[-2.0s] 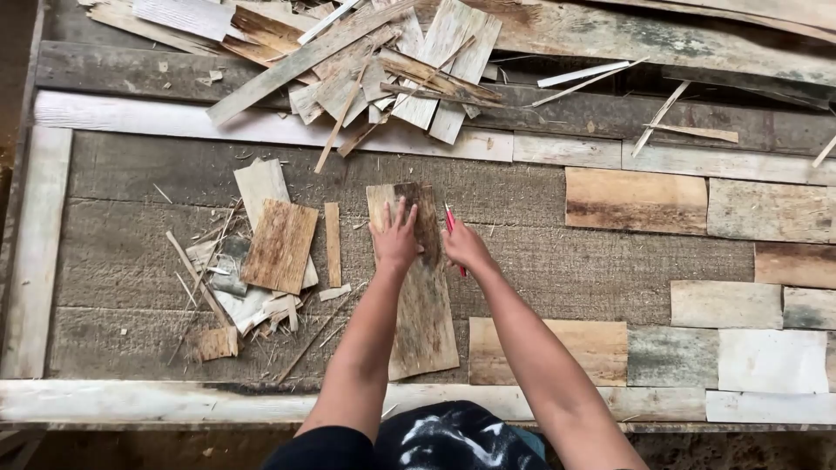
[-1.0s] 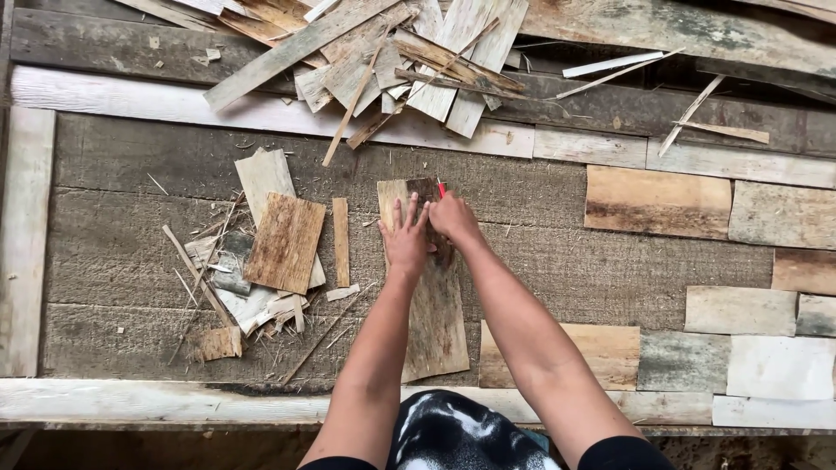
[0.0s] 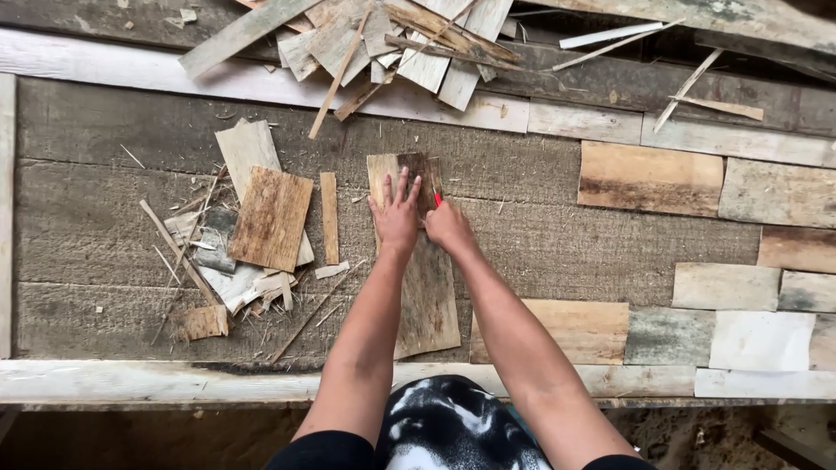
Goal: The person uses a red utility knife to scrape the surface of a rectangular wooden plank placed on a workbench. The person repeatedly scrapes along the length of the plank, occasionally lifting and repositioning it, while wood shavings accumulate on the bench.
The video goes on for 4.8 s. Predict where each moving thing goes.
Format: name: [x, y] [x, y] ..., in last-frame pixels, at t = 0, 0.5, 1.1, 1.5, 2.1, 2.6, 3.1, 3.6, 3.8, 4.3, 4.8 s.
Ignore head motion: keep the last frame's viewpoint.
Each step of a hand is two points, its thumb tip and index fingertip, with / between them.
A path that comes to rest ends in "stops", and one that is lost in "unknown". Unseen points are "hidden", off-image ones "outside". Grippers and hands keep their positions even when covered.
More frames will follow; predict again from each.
red utility knife: [440, 210] [442, 228] [445, 247] [450, 268] [445, 255] [449, 271] [453, 295] [454, 294] [451, 289] [459, 327] [467, 367]
left hand: [422, 227]/[419, 182] [421, 240]/[424, 216] [423, 261]/[425, 221] [425, 260]/[425, 221] [431, 286]/[430, 248] [428, 283]/[430, 248] [432, 282]/[430, 247] [436, 302]/[433, 262] [435, 300]/[433, 261] stops
right hand: [429, 218]/[435, 217] [430, 240]/[436, 241] [436, 257]/[440, 257] [438, 266]/[445, 266] [431, 254]/[440, 267] [441, 281]/[444, 281] [446, 297]/[449, 298] [443, 296]/[444, 305] [446, 297]/[448, 305] [455, 335]/[456, 341] [463, 371]/[463, 382]

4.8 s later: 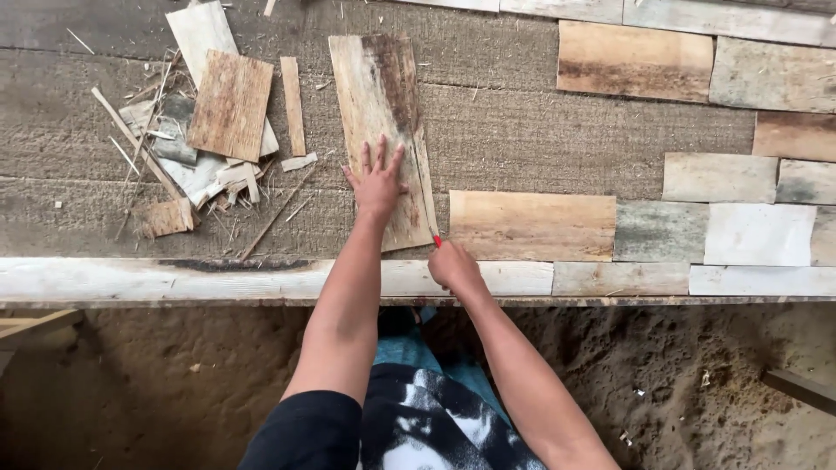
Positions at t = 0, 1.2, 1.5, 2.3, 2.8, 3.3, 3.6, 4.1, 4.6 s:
red utility knife: [441, 252] [438, 182] [444, 180] [437, 135] [420, 90] [406, 77] [409, 98] [408, 116] [410, 127]
long narrow wood strip: [421, 141] [428, 141] [438, 120] [229, 55] stops
left hand: [408, 189]/[403, 148] [410, 191]/[401, 144] [411, 191]/[401, 145] [390, 152]/[397, 109] [396, 147]/[393, 93] stops
right hand: [436, 253]/[439, 270] [426, 193]/[437, 191] [434, 177]/[437, 184] [426, 122]/[425, 130] [411, 84]/[414, 105] [399, 79]/[402, 100] [398, 92]/[401, 115] [402, 120]/[405, 135] [400, 131]/[408, 143]

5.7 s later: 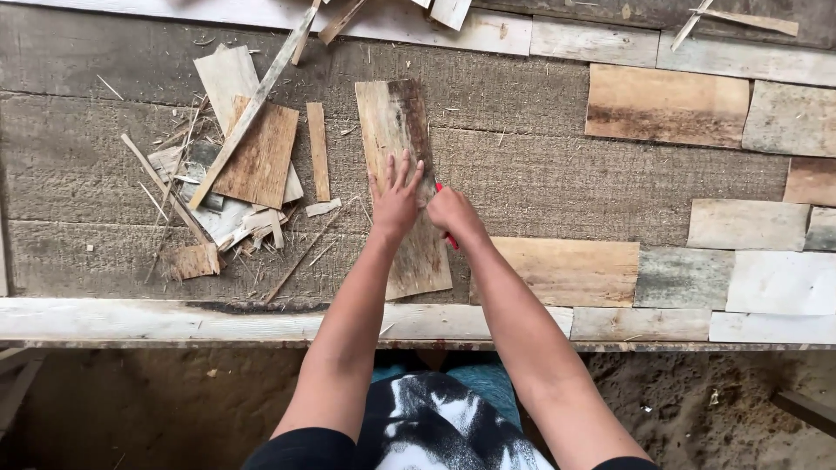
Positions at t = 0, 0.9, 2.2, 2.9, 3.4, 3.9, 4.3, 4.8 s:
red utility knife: [444, 210] [448, 239] [455, 287] [459, 312] [470, 318] [460, 261] [465, 268] [437, 216]
thin wood sliver: hidden hidden hidden hidden [445, 238] [442, 222] [454, 195] [266, 198]
left hand: [422, 208]/[423, 165] [423, 207]/[428, 166] [430, 228]/[442, 193] [430, 228]/[441, 193] [432, 230]/[437, 188] [415, 269]/[416, 223] [416, 273]/[416, 223] [417, 253]/[418, 203]
right hand: [437, 208]/[437, 222] [440, 234]/[443, 243] [451, 295]/[451, 305] [454, 319]/[457, 326] [462, 323]/[467, 333] [451, 269]/[456, 270] [448, 277]/[453, 275] [420, 222]/[424, 220]

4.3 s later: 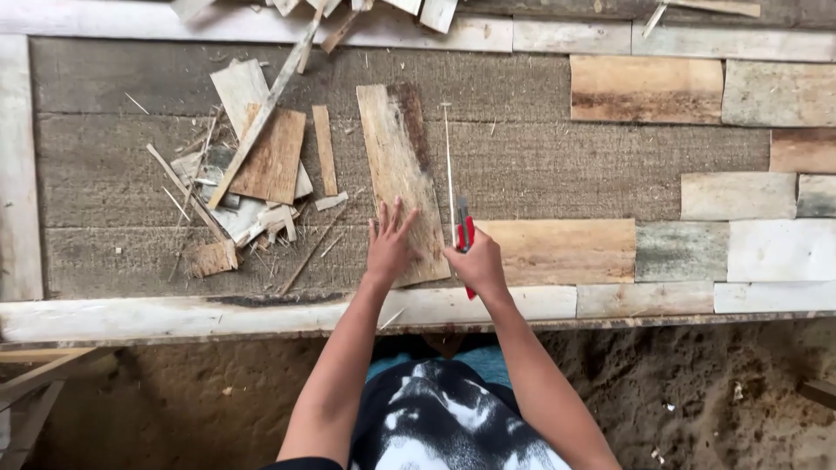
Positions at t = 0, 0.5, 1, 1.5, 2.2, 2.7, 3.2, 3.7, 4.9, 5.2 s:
red utility knife: [465, 243] [436, 200] [439, 169] [433, 177] [438, 199] [441, 210] [450, 236] [445, 196] [442, 210] [444, 223]
thin wood sliver: [449, 172] [282, 181] stops
left hand: [420, 259]/[418, 210] [420, 240]/[418, 192] [428, 239]/[423, 191] stops
right hand: [449, 252]/[455, 251] [420, 206]/[425, 206] [430, 185]/[441, 181] [419, 190]/[435, 183] [430, 210]/[441, 204] [432, 221]/[444, 214] [436, 245]/[444, 242] [437, 200]/[441, 205] [433, 215]/[441, 215] [430, 231]/[440, 231]

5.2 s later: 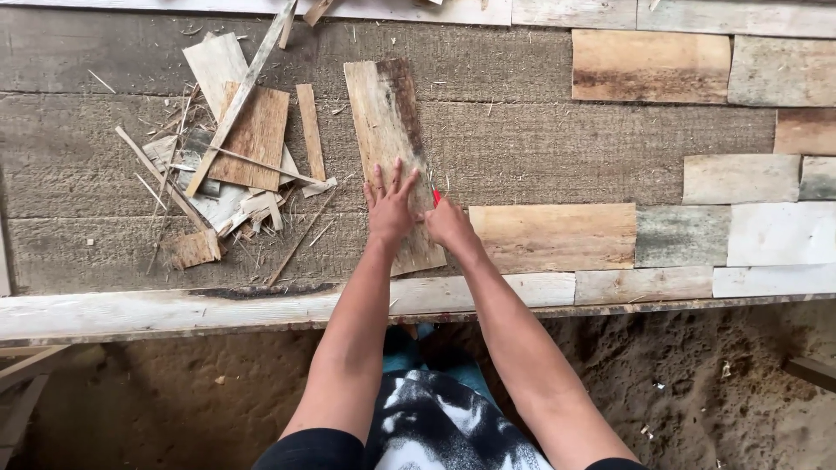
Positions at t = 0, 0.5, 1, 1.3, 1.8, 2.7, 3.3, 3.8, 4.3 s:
red utility knife: [439, 209] [454, 243] [439, 181] [436, 177] [438, 200] [454, 248] [437, 175] [435, 190] [439, 204]
right hand: [425, 217]/[435, 217] [445, 247]/[451, 254] [431, 184]/[436, 194] [431, 186]/[433, 199] [435, 197]/[435, 210] [446, 236]/[446, 259] [429, 183]/[434, 193] [425, 188]/[431, 196] [430, 199]/[433, 215]

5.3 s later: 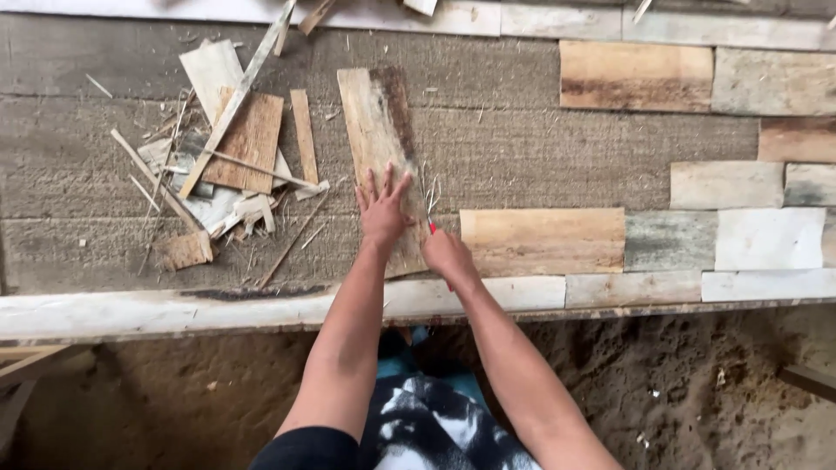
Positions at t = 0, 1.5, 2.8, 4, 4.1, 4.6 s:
rectangular wooden plank with dark stain: [384, 171] [384, 172] [386, 170] [402, 164] [395, 157] [331, 150]
red utility knife: [436, 238] [440, 252] [446, 284] [447, 226] [457, 218] [447, 192]
left hand: [415, 222]/[410, 175] [409, 226]/[410, 186] [419, 239]/[415, 195] [378, 206]/[374, 190] [373, 196]/[370, 179] [323, 210]/[313, 188]
right hand: [426, 251]/[430, 261] [429, 252]/[430, 266] [443, 291]/[445, 297] [420, 214]/[431, 214] [438, 202]/[441, 212] [423, 208]/[442, 200]

